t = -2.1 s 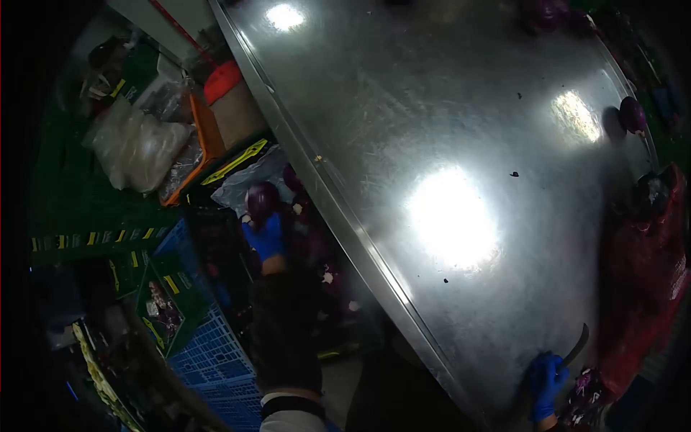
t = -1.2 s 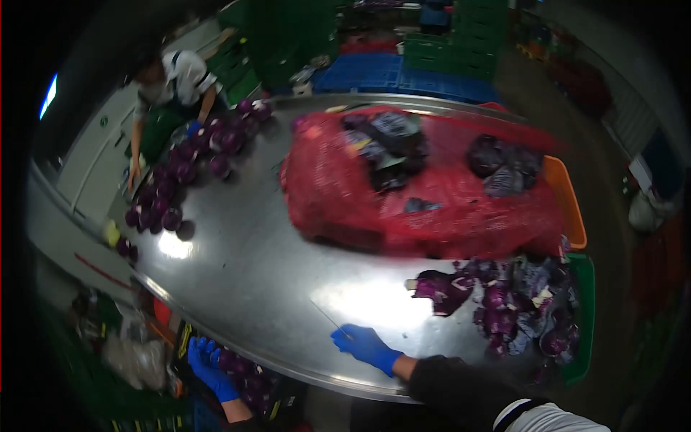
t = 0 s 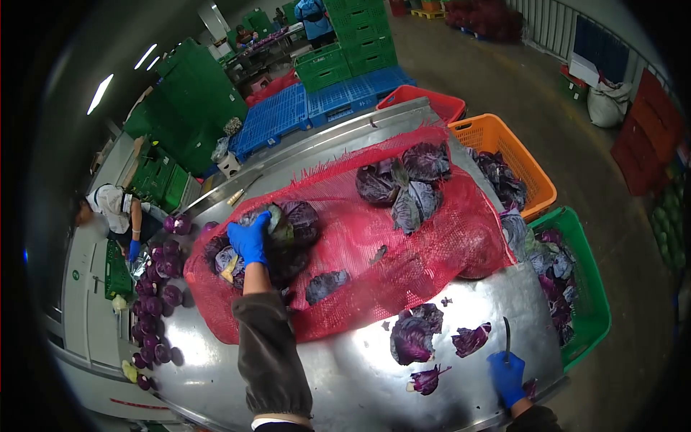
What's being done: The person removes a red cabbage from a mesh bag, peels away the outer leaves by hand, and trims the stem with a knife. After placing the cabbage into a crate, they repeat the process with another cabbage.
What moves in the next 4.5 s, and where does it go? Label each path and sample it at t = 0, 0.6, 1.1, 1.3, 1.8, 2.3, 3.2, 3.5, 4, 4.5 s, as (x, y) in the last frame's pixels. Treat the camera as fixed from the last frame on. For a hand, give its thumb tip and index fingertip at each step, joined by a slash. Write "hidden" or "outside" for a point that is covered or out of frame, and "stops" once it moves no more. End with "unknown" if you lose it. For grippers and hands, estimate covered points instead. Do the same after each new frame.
curved knife: (507, 339) (506, 340) (505, 341) (468, 367) (431, 398) (435, 408) (440, 399) (447, 392) (438, 398) hidden
red cabbage: (270, 225) (339, 260) (331, 251) (334, 307) (390, 401) (406, 398) (413, 396) (416, 389) (414, 397) (396, 416)
left hand: (267, 215)/(237, 223) (355, 274)/(329, 236) (328, 254)/(310, 234) (320, 329)/(302, 283) (397, 419)/(364, 395) (418, 413)/(383, 387) (423, 403)/(390, 383) (425, 400)/(390, 380) (422, 406)/(401, 384) (404, 430)/(379, 408)
right hand: (496, 357)/(494, 361) (497, 357)/(494, 361) (495, 359)/(493, 362) (469, 373)/(469, 363) (425, 406)/(427, 391) (433, 416)/(437, 411) (441, 412)/(443, 385) (447, 402)/(444, 377) (442, 412)/(440, 387) (467, 379)/(470, 357)

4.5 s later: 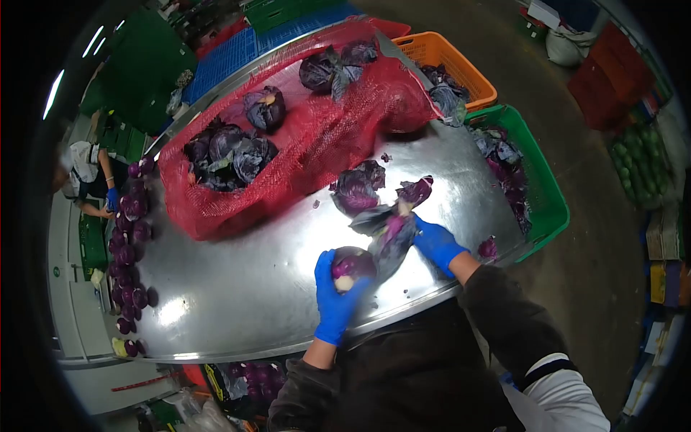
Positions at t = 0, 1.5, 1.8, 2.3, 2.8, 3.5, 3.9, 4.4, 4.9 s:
curved knife: hidden (389, 244) (383, 212) (354, 254) (345, 231) (384, 241) (372, 252) (355, 266) (364, 263)
red cabbage: (352, 270) (362, 258) (356, 275) (360, 262) (360, 272) (342, 269) (344, 283) (339, 290) (350, 288)
left hand: (362, 282)/(331, 255) (380, 275)/(339, 248) (373, 289)/(333, 259) (385, 275)/(336, 243) (383, 293)/(333, 260) (365, 282)/(321, 255) (366, 300)/(326, 269) (361, 305)/(319, 280) (372, 305)/(329, 277)
right hand: (420, 233)/(418, 212) (380, 261)/(386, 235) (383, 228)/(389, 207) (374, 269)/(374, 237) (360, 240)/(372, 237) (383, 252)/(387, 246) (367, 236)/(370, 223) (343, 281)/(352, 264) (359, 284)/(367, 269)

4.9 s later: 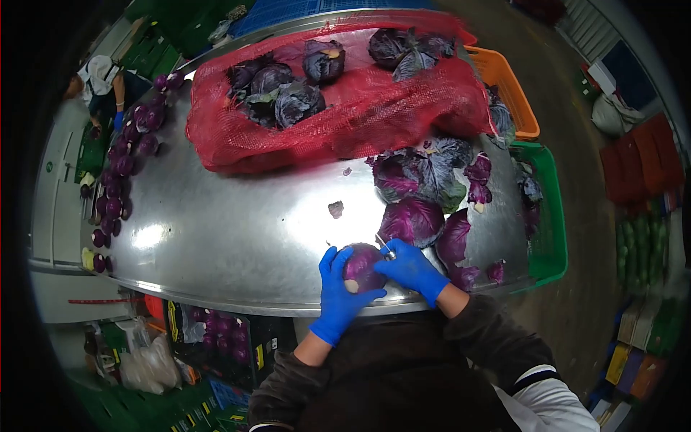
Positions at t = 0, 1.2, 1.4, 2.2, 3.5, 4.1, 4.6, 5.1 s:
curved knife: (384, 246) (362, 227) (379, 239) (361, 244) (399, 191) (355, 215) (391, 188) (341, 195)
red cabbage: (363, 268) (348, 258) (351, 253) (346, 269) (341, 247) (350, 236) (314, 242) (346, 284)
left hand: (381, 291)/(347, 250) (368, 277)/(322, 235) (355, 262)/(330, 232) (328, 274)/(320, 255) (364, 265)/(314, 237) (373, 256)/(324, 221) (287, 245)/(302, 230) (331, 278)/(345, 256)
right hand: (373, 266)/(383, 254) (363, 263)/(374, 237) (368, 247)/(377, 225) (361, 283)/(369, 247) (383, 203)/(396, 194) (369, 240)/(380, 231) (400, 220)/(394, 200) (417, 212)/(421, 169)

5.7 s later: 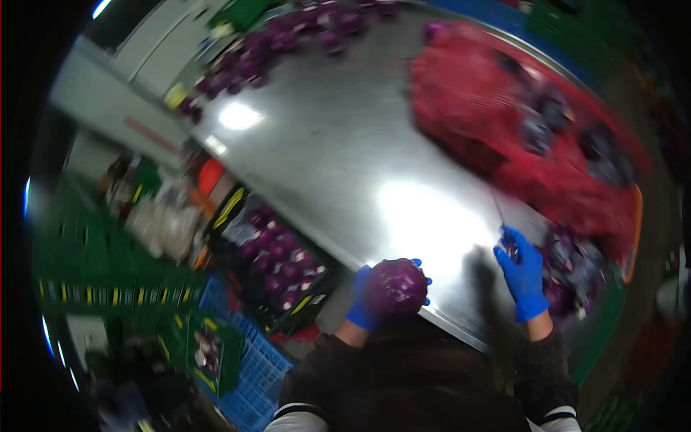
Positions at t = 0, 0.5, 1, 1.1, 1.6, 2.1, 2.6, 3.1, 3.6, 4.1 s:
curved knife: (501, 216) (391, 201) (428, 205) (422, 204) (406, 205) (409, 210) (412, 215) (390, 226) (467, 230) (600, 302)
red cabbage: (395, 288) (240, 252) (239, 232) (241, 231) (241, 231) (241, 231) (241, 231) hidden hidden hidden
pile of cabbage leaves: (572, 270) (572, 270) (572, 270) (572, 270) (572, 270) (572, 270) (572, 270) (572, 270) (572, 270) (604, 318)
left hand: (362, 261)/(417, 262) (223, 258)/(230, 244) (231, 248)/(241, 241) (234, 247)/(244, 241) (256, 262)/(261, 257) (247, 247)/(242, 249) (254, 247)/(241, 244) (250, 242)/(247, 239) (260, 201)/(251, 185) (547, 248)/(557, 223)
right hand: (499, 250)/(511, 231) (385, 222)/(385, 227) (417, 229)/(417, 234) (411, 228)/(412, 232) (397, 228)/(395, 231) (458, 235)/(458, 234) (405, 225)/(409, 225) (384, 224)/(388, 225) (454, 243)/(463, 226) (587, 311)/(594, 300)

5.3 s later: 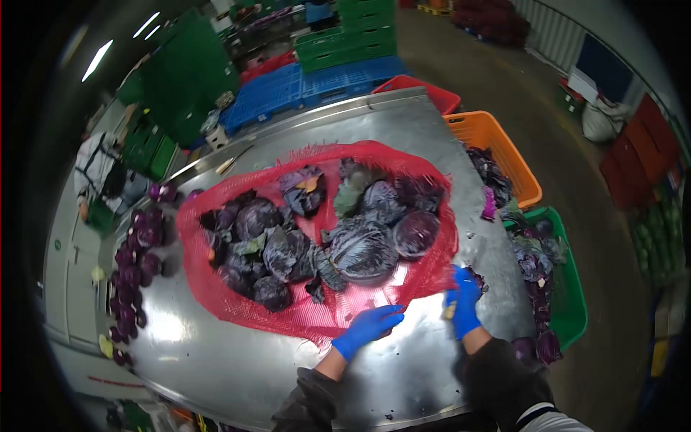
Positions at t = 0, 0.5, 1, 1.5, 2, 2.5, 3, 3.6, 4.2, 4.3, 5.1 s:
curved knife: (450, 300) (442, 316) (429, 336) (456, 370) (452, 387) (451, 359) (471, 360) (446, 351) (479, 337) stops
large red cabbage: (362, 251) (362, 265) (382, 358) (416, 372) (425, 372) (427, 361) (437, 370) (437, 373) (442, 367) (438, 377) (448, 366)
left hand: (399, 317)/(402, 312) (332, 284)/(353, 271) (367, 399)/(338, 347) (424, 383)/(389, 350) (436, 384)/(397, 353) (440, 365)/(400, 335) (441, 380)/(414, 351) (438, 387)/(413, 354) (451, 394)/(427, 350) (442, 402)/(424, 353) (458, 392)/(431, 355)
right hand: (454, 274)/(454, 267) (365, 263)/(376, 235) (426, 351)/(414, 349) (457, 384)/(459, 374) (447, 390)/(449, 386) (444, 371)/(446, 365) (465, 377)/(468, 355) (459, 368)/(465, 345) (476, 343)/(479, 337) (492, 335)/(499, 329) (471, 346)/(472, 337)

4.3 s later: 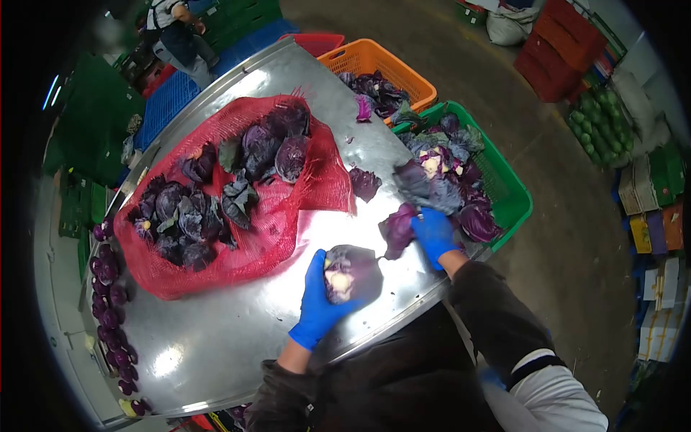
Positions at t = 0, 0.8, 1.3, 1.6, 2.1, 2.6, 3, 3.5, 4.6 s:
curved knife: (387, 228) (381, 225) (343, 247) (359, 218) (342, 228) (370, 250) (339, 225) hidden hidden
large red cabbage: (351, 276) (362, 265) (357, 264) (364, 262) (356, 266) (352, 255) (348, 270) (356, 266) (336, 275)
left hand: (364, 302)/(322, 253) (378, 287)/(328, 253) (366, 286)/(322, 246) (383, 281)/(327, 251) (359, 290)/(319, 249) (371, 274)/(326, 238) (368, 294)/(318, 257) (375, 285)/(324, 252) (356, 291)/(309, 270)
right hand: (403, 223)/(412, 218) (375, 237)/(379, 230) (360, 265)/(357, 241) (357, 239)/(359, 232) (359, 248)/(363, 213) (364, 261)/(369, 240) (352, 240)/(356, 223) (364, 242)/(365, 228) (364, 247)/(370, 212)

